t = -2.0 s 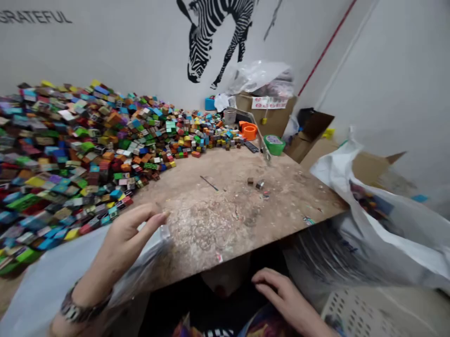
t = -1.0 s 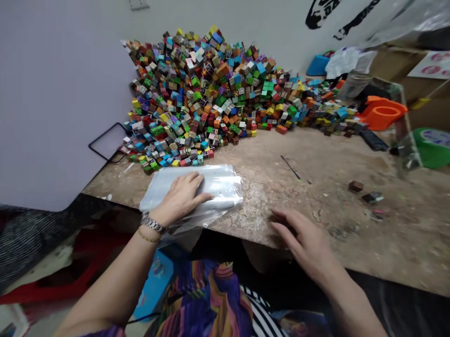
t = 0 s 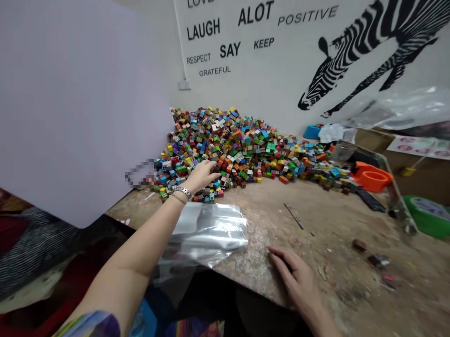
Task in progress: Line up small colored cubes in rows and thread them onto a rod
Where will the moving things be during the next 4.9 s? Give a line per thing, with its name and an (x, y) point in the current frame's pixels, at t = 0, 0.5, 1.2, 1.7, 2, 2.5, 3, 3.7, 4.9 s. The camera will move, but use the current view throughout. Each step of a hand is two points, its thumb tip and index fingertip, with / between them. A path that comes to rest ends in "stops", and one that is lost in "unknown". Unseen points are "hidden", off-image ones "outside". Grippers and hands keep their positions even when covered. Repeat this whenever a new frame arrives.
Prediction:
light blue cube: hidden hidden hidden hidden hidden (264, 196) (274, 219) stops
left hand: (219, 174)/(217, 166) (218, 169)/(217, 166) (224, 172)/(219, 164) (225, 173)/(222, 166) (227, 175)/(228, 168) (260, 205)/(262, 198) (263, 212)/(265, 206) (253, 209)/(254, 207) (273, 227)/(269, 223)
right hand: (273, 254)/(266, 250) (270, 256)/(265, 253) (270, 257)/(264, 255) (272, 255)/(264, 253) (271, 256)/(264, 254) (272, 255)/(265, 254) (280, 254)/(272, 251) (281, 228)/(273, 216) (278, 227)/(273, 217)

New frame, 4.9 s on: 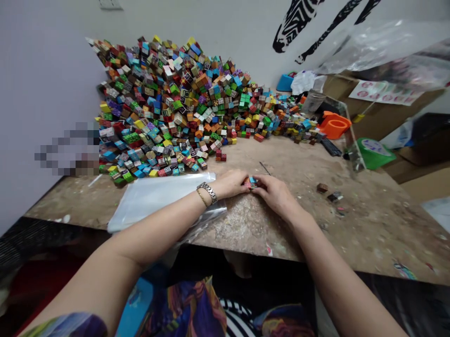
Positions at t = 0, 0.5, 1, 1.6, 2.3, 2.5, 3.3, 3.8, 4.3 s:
dark red and orange cube pair: (221, 156) (221, 156) (221, 156) (221, 156) (219, 154) (223, 156) (260, 182) stops
left hand: (249, 189)/(245, 185) (249, 188)/(246, 185) (251, 189)/(247, 185) (252, 197)/(248, 183) (253, 197)/(245, 186) (252, 198)/(246, 183) (250, 192)/(247, 185) (250, 186)/(247, 185) (249, 187)/(248, 184)
right hand: (254, 188)/(249, 179) (253, 188)/(249, 179) (254, 186)/(250, 181) (258, 178)/(255, 171) (218, 159)/(216, 158) (222, 160)/(220, 160) (259, 182)/(256, 183) (262, 187)/(256, 181) (262, 188)/(258, 178)

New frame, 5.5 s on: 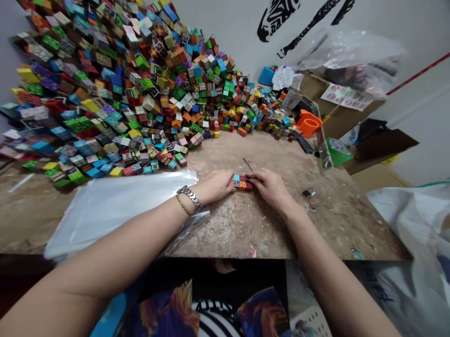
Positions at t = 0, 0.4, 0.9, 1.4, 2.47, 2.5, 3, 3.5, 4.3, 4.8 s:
pink and green cube: hidden hidden hidden hidden hidden hidden (192, 145) (217, 155) (259, 173) (260, 186)
right hand: (251, 178)/(243, 178) (248, 186)/(240, 178) (247, 186)/(242, 175) (299, 185)/(303, 175) (227, 154)/(226, 146) (224, 152)/(222, 143) (195, 149)/(192, 144) (191, 153)/(193, 153) (261, 175)/(264, 181) (260, 189)/(257, 184)

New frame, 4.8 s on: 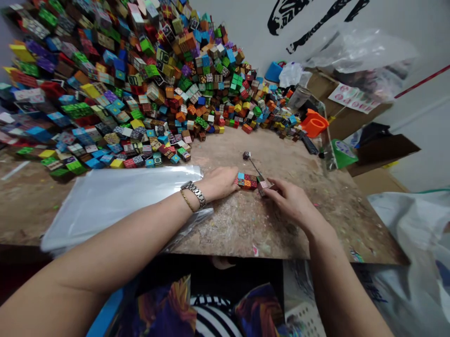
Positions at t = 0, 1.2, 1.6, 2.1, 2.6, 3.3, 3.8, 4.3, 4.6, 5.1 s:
dark gray cube: (247, 155) (247, 155) (247, 155) (247, 155) (247, 155) (247, 155) (247, 155) (264, 172) (265, 176) (267, 179)
white patterned cube: hidden (261, 191) (262, 191) (267, 191) (271, 187) (266, 185) stops
left hand: (237, 184)/(234, 180) (251, 199)/(263, 185) (254, 202)/(261, 187) (251, 204)/(263, 186) stops
right hand: (265, 188)/(261, 182) (261, 195)/(259, 187) (260, 194)/(263, 195) (266, 193)/(270, 199) (273, 189)/(275, 194) (267, 189)/(267, 193) (254, 158)/(253, 147) (267, 171)/(260, 168) (269, 178)/(261, 174) (267, 183)/(263, 173)

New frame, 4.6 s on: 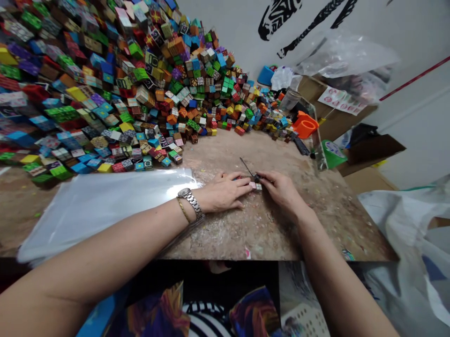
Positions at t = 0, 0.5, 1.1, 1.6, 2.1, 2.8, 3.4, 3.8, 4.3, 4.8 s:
red and orange cube pair: (240, 131) (240, 131) (240, 131) (240, 131) (239, 130) (254, 151) (263, 183) stops
left hand: (243, 208)/(258, 189) (244, 207)/(257, 188) (244, 208)/(256, 189) (244, 198)/(248, 186) (240, 188)/(242, 178) (239, 186)/(243, 177) (239, 185)/(243, 178) (239, 186)/(239, 181) (240, 187)/(240, 180) (238, 188)/(237, 181)
right hand: (262, 180)/(253, 175) (259, 185)/(255, 174) (257, 186)/(252, 179) (259, 169)/(255, 161) (239, 134)/(239, 134) (254, 151)/(258, 155) (266, 184)/(264, 179) (256, 193)/(258, 173) (256, 188)/(255, 179) (254, 161)/(253, 156)

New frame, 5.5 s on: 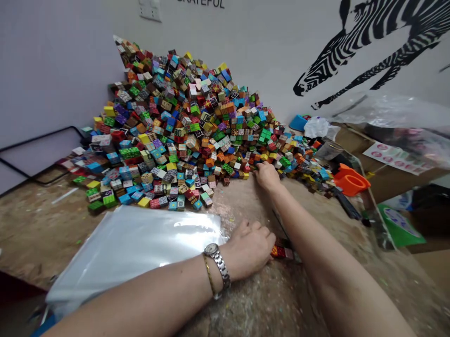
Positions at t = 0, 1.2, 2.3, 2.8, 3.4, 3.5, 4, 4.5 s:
olive and green cube pair: (256, 168) (321, 251) (317, 254) (314, 252) (314, 252) (314, 254) (318, 255) (325, 256)
left hand: (272, 255)/(268, 244) (273, 250)/(274, 240) stops
right hand: (255, 171)/(255, 167) (328, 262)/(323, 257) (309, 260)/(306, 242) (307, 259)/(302, 241) (308, 260)/(306, 242) (308, 258)/(305, 241) (313, 263)/(318, 239) (329, 264)/(325, 257)

